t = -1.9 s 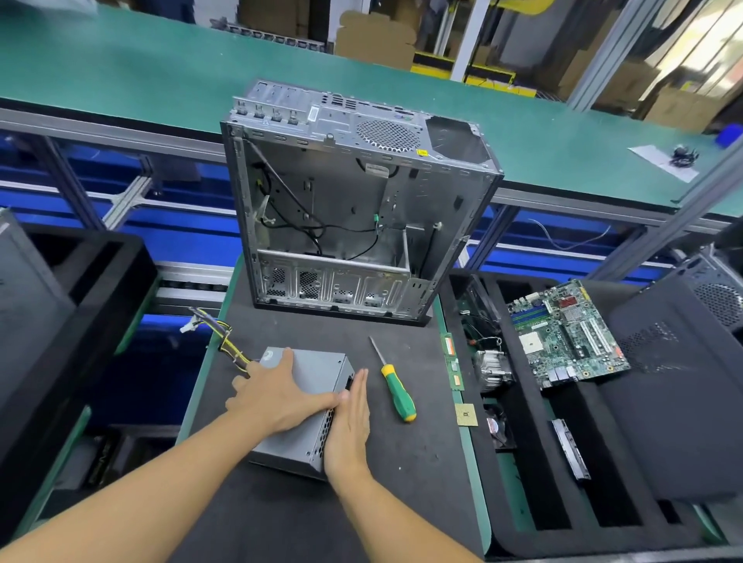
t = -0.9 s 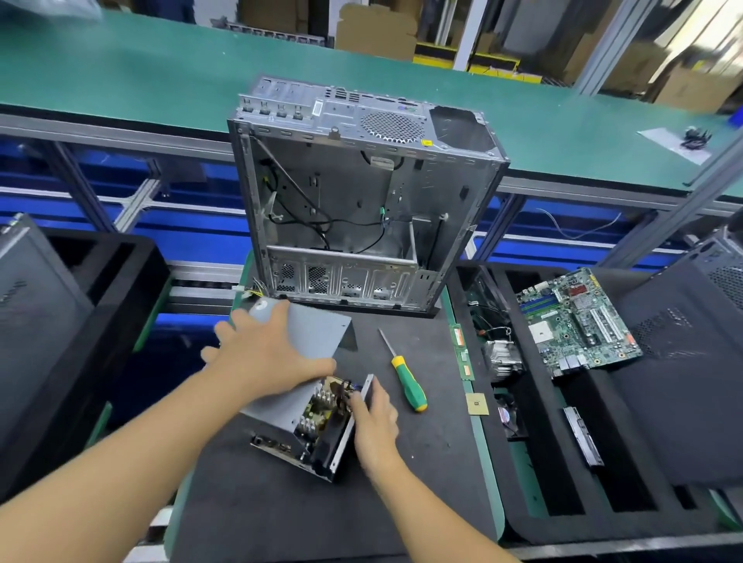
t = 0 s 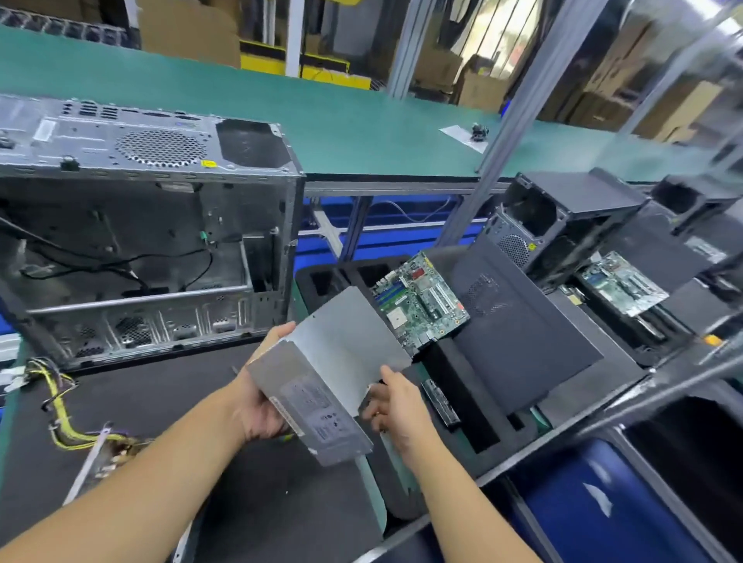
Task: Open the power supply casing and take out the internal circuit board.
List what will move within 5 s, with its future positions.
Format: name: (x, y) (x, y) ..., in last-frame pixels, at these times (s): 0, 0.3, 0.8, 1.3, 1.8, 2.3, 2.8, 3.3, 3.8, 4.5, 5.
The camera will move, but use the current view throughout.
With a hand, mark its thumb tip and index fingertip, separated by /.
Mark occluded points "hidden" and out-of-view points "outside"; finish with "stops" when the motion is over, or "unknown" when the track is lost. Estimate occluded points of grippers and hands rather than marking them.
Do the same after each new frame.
gray metal power supply cover: (331, 371) (404, 412) (406, 440) (427, 426) (419, 426) stops
power supply base with circuit board: (116, 462) (116, 462) (116, 462) (116, 462) (127, 515) (142, 508) (162, 498) (166, 491) (168, 479) (175, 477) (180, 479)
left hand: (305, 328)/(326, 360) (341, 390)/(366, 418) (374, 430)/(374, 425) (275, 405)/(296, 401) (118, 468)/(104, 427) (118, 452)/(137, 443) (150, 475)/(153, 472) (153, 508)/(117, 541) (189, 521)/(191, 515) (189, 556)/(169, 549) (195, 554)/(181, 505)
right hand: (378, 370)/(367, 383) (459, 414)/(453, 436) (457, 452)/(450, 460) (386, 411)/(378, 404) (183, 454)/(174, 454) (223, 469)/(206, 477) (199, 534)/(210, 518) (219, 492)/(215, 504) (219, 523)/(207, 512) (217, 515)/(212, 506) (227, 516)/(219, 510)

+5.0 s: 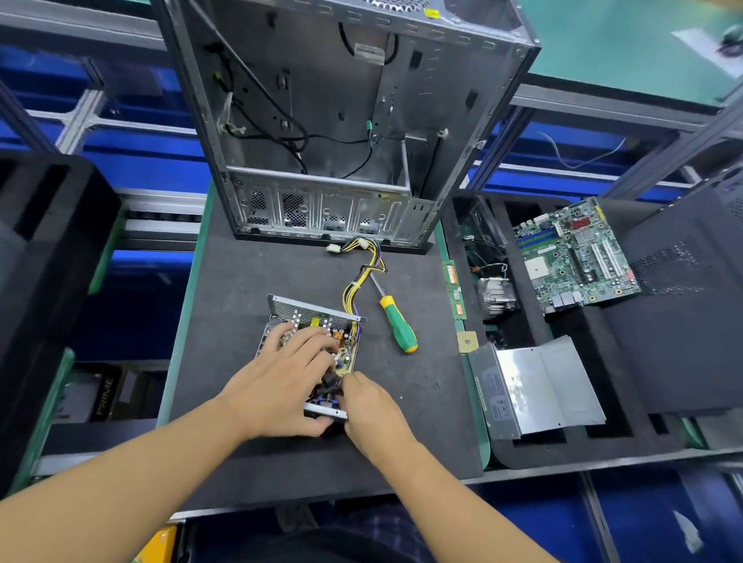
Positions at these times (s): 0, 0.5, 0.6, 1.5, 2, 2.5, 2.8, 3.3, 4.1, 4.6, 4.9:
gray metal power supply cover: (541, 388) (541, 388) (541, 388) (541, 388) (541, 388) (541, 388) (541, 388) (515, 388) (516, 335) (515, 330) (520, 337)
power supply base with circuit board: (316, 352) (315, 352) (315, 352) (309, 352) (297, 347) (290, 355) stops
small black cooling fan: hidden hidden hidden hidden hidden (297, 335) (443, 333) (547, 392) (518, 364) (520, 351) (507, 339)
left hand: (328, 418)/(318, 373) (325, 419)/(322, 366) (324, 421)/(321, 365) (303, 390)/(257, 360) (273, 353)/(230, 343) (323, 290)/(286, 305) (427, 306)/(409, 317) (501, 394)/(480, 393) (503, 339)/(495, 347) (514, 327)/(490, 342) (503, 334)/(488, 360)
right hand: (349, 397)/(343, 390) (350, 399)/(342, 390) (348, 394)/(344, 390) (307, 379)/(313, 377) (289, 375)/(306, 384) (300, 325)/(320, 310) (464, 313)/(477, 314) (585, 376)/(592, 391) (557, 352)/(561, 361) (560, 344)/(559, 350) (545, 356)/(552, 341)

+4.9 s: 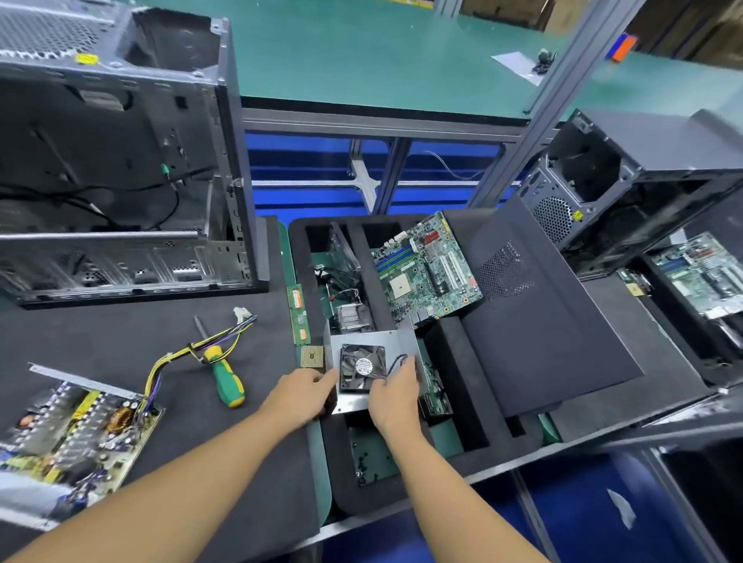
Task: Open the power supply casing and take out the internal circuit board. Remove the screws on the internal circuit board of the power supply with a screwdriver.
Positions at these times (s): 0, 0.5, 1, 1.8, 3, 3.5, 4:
power supply base with circuit board: (75, 441) (75, 441) (80, 442) (117, 438) (120, 430) stops
green and yellow screwdriver: (223, 370) (223, 370) (223, 370) (218, 366) (108, 435) (87, 451) (82, 456)
left hand: (333, 368)/(324, 398) (216, 341)/(235, 335) (45, 417)/(22, 389) (75, 440)/(27, 417) (117, 462)/(120, 461) (116, 457)/(120, 459) (93, 457)/(108, 464)
right hand: (386, 381)/(396, 363) (314, 337)/(305, 328) (102, 392)/(112, 375) (214, 387)/(230, 369) (79, 442)/(104, 425) (56, 476)/(91, 446) (47, 473)/(86, 438)

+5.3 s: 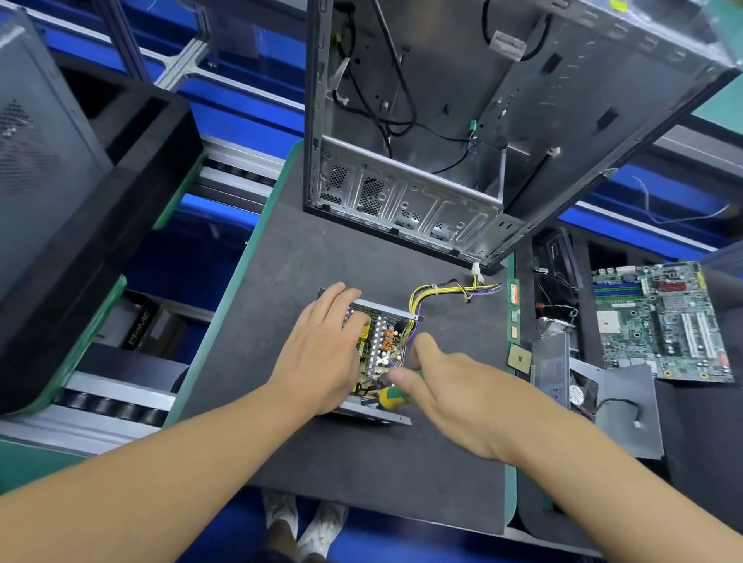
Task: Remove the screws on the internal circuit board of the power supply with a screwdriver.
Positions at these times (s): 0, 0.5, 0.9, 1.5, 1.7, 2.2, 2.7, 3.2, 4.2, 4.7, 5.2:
green and yellow screwdriver: (395, 396) (391, 390) (384, 388) (384, 382) (385, 387) (378, 393) (381, 388) (383, 394) (406, 388) (400, 393) (398, 397)
right hand: (388, 371)/(419, 375) (380, 372)/(406, 375) (377, 365)/(400, 365) (395, 386)/(386, 368) (369, 383)/(392, 372) (370, 368)/(394, 368) (381, 376)/(390, 371) (396, 402)/(375, 381) (401, 386)/(412, 381) (391, 389)/(399, 383) (392, 392)/(399, 386)

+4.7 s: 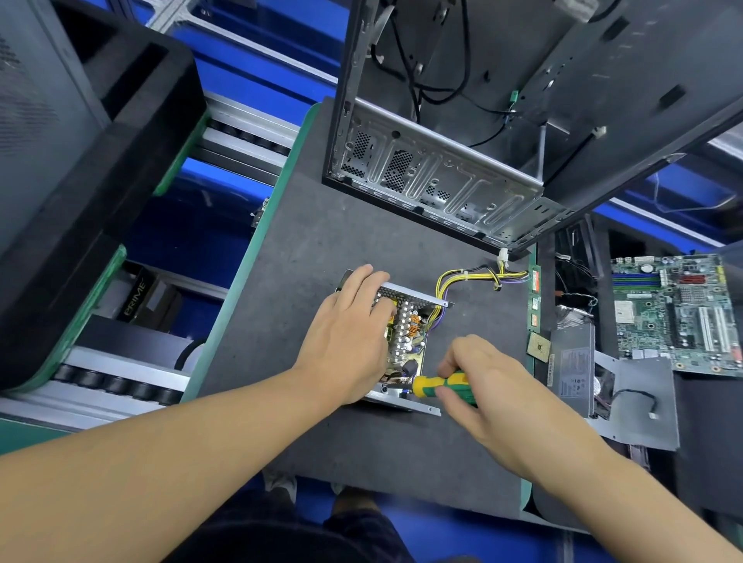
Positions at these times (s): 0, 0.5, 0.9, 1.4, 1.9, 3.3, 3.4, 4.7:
power supply base with circuit board: (392, 344) (392, 343) (392, 344) (393, 343) (393, 344) (385, 344) (386, 344) (379, 337)
green and yellow screwdriver: (441, 387) (438, 390) (437, 392) (436, 392) (416, 391) (421, 374) (414, 378) (429, 382)
left hand: (375, 333)/(384, 311) (374, 334)/(382, 313) (374, 332)/(384, 312) (375, 332)/(383, 311) (375, 332)/(383, 310) (361, 327)/(387, 288) (362, 327)/(388, 289) (378, 358)/(391, 360)
right hand: (432, 382)/(441, 376) (432, 385)/(440, 379) (428, 386)/(438, 379) (425, 389)/(437, 384) (400, 395)/(417, 381) (402, 364)/(428, 350) (409, 355)/(427, 352) (420, 388)/(418, 364)

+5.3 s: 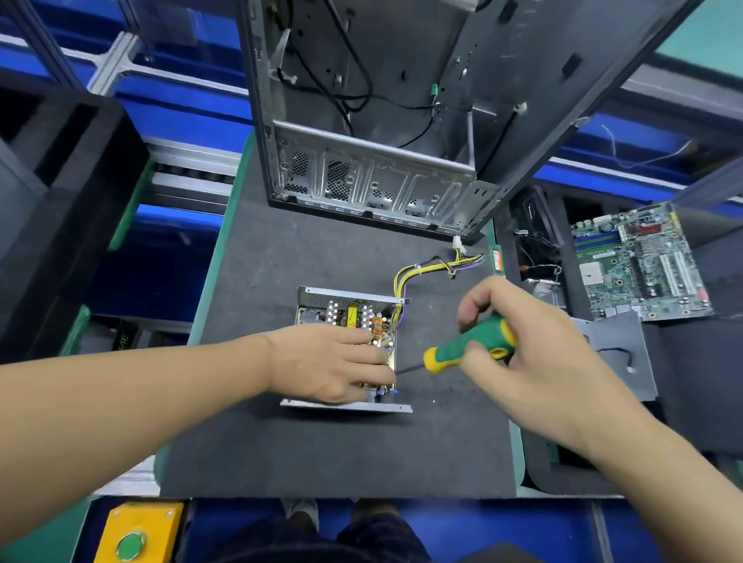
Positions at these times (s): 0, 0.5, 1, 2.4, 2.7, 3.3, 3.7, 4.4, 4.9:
green and yellow screwdriver: (459, 349) (480, 354) (489, 357) (457, 384) (456, 382) (412, 382) (407, 378) (407, 380) (383, 383)
left hand: (365, 377)/(349, 382) (365, 379)/(354, 389) (359, 373)/(343, 381) (374, 376)/(360, 385) (373, 375)/(361, 385) (336, 353)/(347, 337) (332, 357)/(338, 344) stops
right hand: (469, 348)/(464, 326) (478, 355)/(483, 332) (493, 361)/(496, 333) (469, 387)/(467, 361) (465, 388)/(467, 366) (416, 383)/(422, 368) (412, 383)/(413, 365) (408, 383)/(411, 367) (370, 371)/(408, 361)

